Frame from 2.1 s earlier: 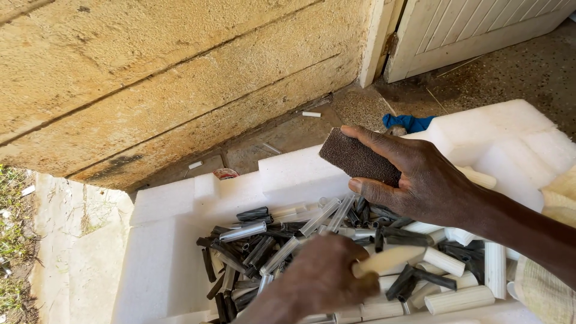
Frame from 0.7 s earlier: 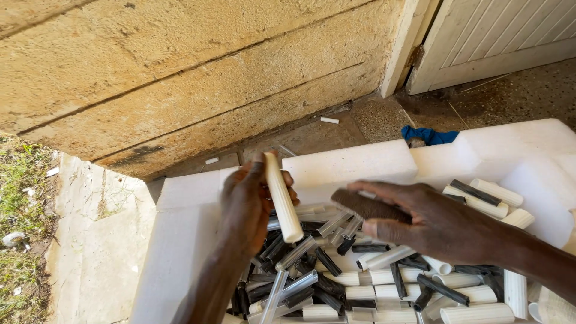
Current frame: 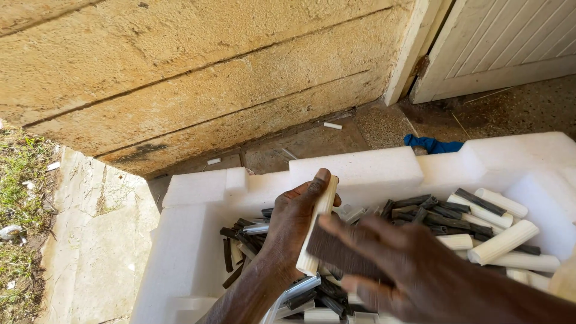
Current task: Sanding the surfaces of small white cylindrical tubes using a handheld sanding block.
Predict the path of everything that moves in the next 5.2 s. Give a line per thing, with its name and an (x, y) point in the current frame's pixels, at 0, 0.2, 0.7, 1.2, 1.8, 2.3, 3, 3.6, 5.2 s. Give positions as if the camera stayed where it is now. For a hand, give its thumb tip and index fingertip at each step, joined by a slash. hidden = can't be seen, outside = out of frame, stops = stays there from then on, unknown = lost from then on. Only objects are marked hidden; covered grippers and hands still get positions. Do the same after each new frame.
dark brown sanding block: (347, 253) (352, 229) (360, 210) (337, 275) (363, 206) (349, 254) (359, 214) (351, 234) hidden
long white ribbed tube: (317, 225) (316, 226) (313, 229) (316, 228) (312, 229) (316, 228) (314, 225) (315, 227) (173, 276)
left hand: (323, 170)/(332, 204) (321, 172)/(337, 205) (321, 173)/(337, 204) (325, 174)/(337, 207) (319, 173)/(330, 196) (323, 175)/(343, 200) (323, 173)/(331, 200) (324, 174)/(335, 201) (154, 274)/(157, 278)
right hand: (347, 281)/(324, 216) (349, 262)/(329, 205) (355, 241)/(339, 186) (340, 292)/(321, 235) (357, 238)/(341, 181) (348, 280)/(328, 221) (355, 246)/(338, 187) (352, 260)/(332, 204) unknown

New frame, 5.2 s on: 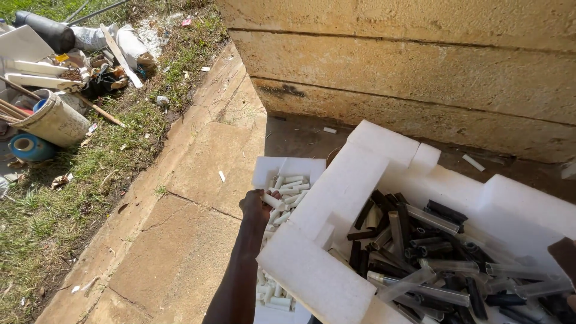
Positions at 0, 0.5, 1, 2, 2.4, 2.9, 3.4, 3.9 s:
white ribbed tube: hidden hidden hidden hidden outside outside (522, 210) (522, 209)
left hand: (263, 189)/(260, 194) (260, 193)/(259, 204) (279, 124)/(282, 124) outside outside outside (543, 191)/(566, 191) (554, 185)/(565, 194)

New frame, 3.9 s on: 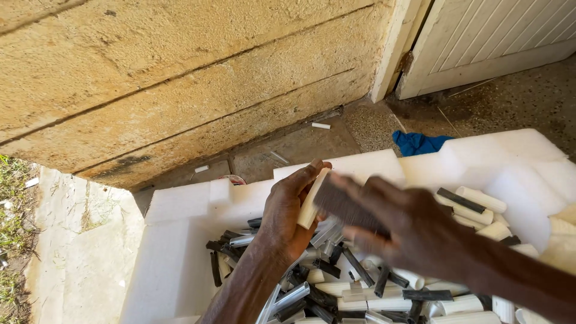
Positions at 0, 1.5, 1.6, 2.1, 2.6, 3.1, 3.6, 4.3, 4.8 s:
dark brown sanding block: (351, 204) (345, 225) (334, 252) (355, 197) (372, 199) (375, 192) (371, 184) (418, 122) (380, 147)
white ribbed tube: (313, 198) (317, 202) (316, 202) (316, 207) (209, 172) hidden hidden hidden hidden
left hand: (317, 168)/(331, 166) (317, 174)/(331, 166) (319, 170)/(331, 169) (322, 169)/(335, 174) (186, 130)/(218, 128) (146, 313)/(152, 319) (93, 274)/(102, 267) (503, 257)/(513, 233) (375, 225)/(395, 218)
right hand: (348, 235)/(334, 175) (345, 249)/(329, 190) (340, 271)/(319, 214) (350, 229)/(338, 173) (371, 221)/(354, 167) (370, 214)/(354, 168) (368, 209)/(353, 159) (408, 148)/(408, 91) (376, 173)/(368, 116)

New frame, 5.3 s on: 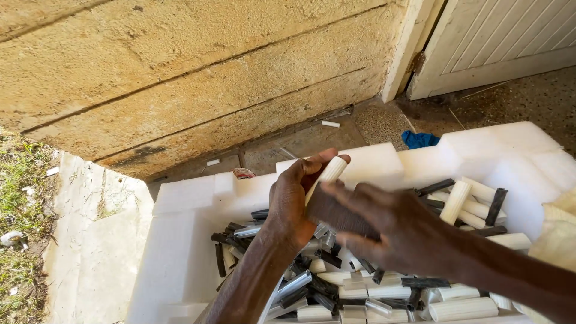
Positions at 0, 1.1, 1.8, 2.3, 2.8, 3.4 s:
dark brown sanding block: (342, 212) (360, 181) (364, 173) (345, 221) (353, 223) (357, 197)
white ribbed tube: (326, 182) (322, 188) (318, 193) (325, 186) (332, 186) (331, 183)
left hand: (317, 166)/(333, 151) (317, 165)/(336, 147) (316, 171)/(328, 169) (329, 158)/(339, 155) (338, 156)/(345, 169) (337, 153)/(344, 158)
right hand: (343, 236)/(326, 178) (353, 210)/(345, 152) (354, 205)/(345, 150) (346, 241)/(330, 180) (357, 246)/(334, 191) (357, 230)/(341, 171)

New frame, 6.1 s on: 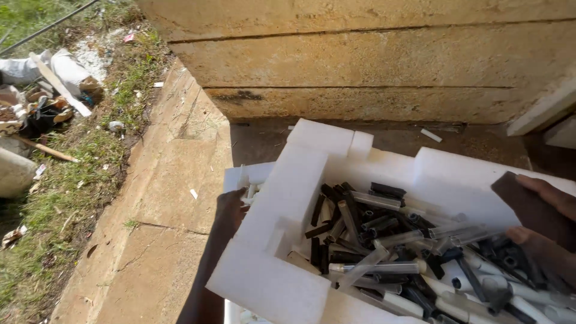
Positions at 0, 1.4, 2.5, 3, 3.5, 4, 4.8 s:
dark brown sanding block: hidden (557, 196) (484, 221) (467, 237) (519, 194) (468, 237) (505, 218)
white ribbed tube: hidden (441, 200) (443, 194) (443, 195) (441, 194) (443, 194) (397, 135)
left hand: (248, 189)/(243, 193) (460, 177)/(473, 179) (460, 164)/(476, 169) (459, 167)/(473, 169) (459, 163)/(468, 175) (469, 156)/(476, 174) (425, 88)/(432, 104)

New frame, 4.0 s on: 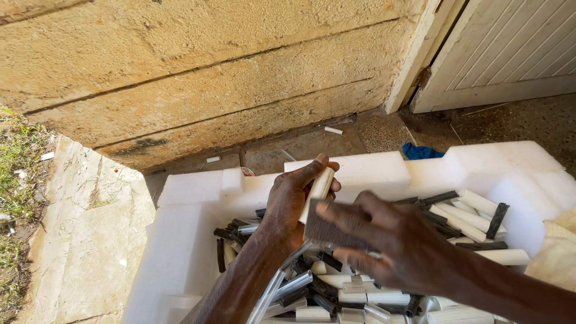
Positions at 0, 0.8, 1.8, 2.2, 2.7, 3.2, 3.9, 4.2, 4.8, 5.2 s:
dark brown sanding block: (340, 226) (365, 198) (374, 181) (392, 149) (382, 158) (380, 165) (379, 165) (374, 168) (360, 177) (359, 179)
white ribbed tube: (317, 194) (249, 161) hidden hidden hidden hidden hidden hidden hidden hidden
short white ribbed tube: hidden hidden hidden hidden hidden (315, 273) (339, 220) (321, 193) (313, 188) (319, 185)
left hand: (323, 156)/(336, 168) (250, 118)/(270, 125) (127, 227)/(127, 227) (358, 234)/(366, 224) (371, 273)/(383, 257) (343, 247)/(345, 246) (334, 224)/(350, 209) (321, 180)/(331, 177) (308, 162)/(321, 174) (315, 163)/(326, 171)
right hand: (339, 246)/(328, 196) (360, 215)/(347, 169) (369, 201)/(358, 157) (381, 166)/(380, 122) (372, 177)/(370, 132) (373, 182)/(365, 140) (371, 182)/(364, 141) (367, 187)/(358, 145) (350, 202)/(343, 156) (348, 205)/(342, 157)

